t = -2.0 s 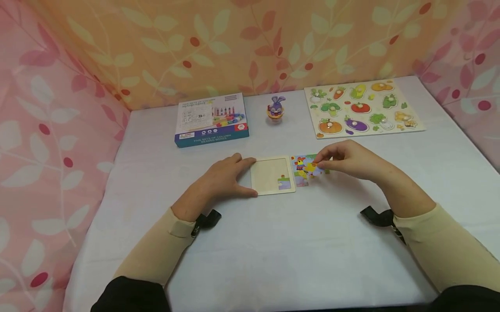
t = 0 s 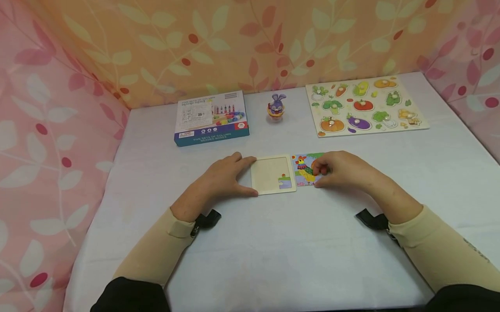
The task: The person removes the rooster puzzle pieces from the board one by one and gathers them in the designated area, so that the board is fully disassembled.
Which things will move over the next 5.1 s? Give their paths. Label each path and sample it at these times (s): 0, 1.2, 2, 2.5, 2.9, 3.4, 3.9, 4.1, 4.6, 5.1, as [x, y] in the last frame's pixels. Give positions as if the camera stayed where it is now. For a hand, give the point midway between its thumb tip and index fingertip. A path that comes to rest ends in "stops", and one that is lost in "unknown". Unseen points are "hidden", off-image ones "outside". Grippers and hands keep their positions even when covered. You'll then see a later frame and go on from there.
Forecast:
lavender and green corner puzzle piece: [285, 182] [285, 182] [285, 182] [284, 182] [283, 178] [305, 164] [328, 172] [329, 176] [327, 178] [325, 178]
right hand: [316, 182] [281, 176] [285, 185] [284, 184] [285, 180] [306, 165] [332, 172] [333, 176] [330, 179] [331, 180]

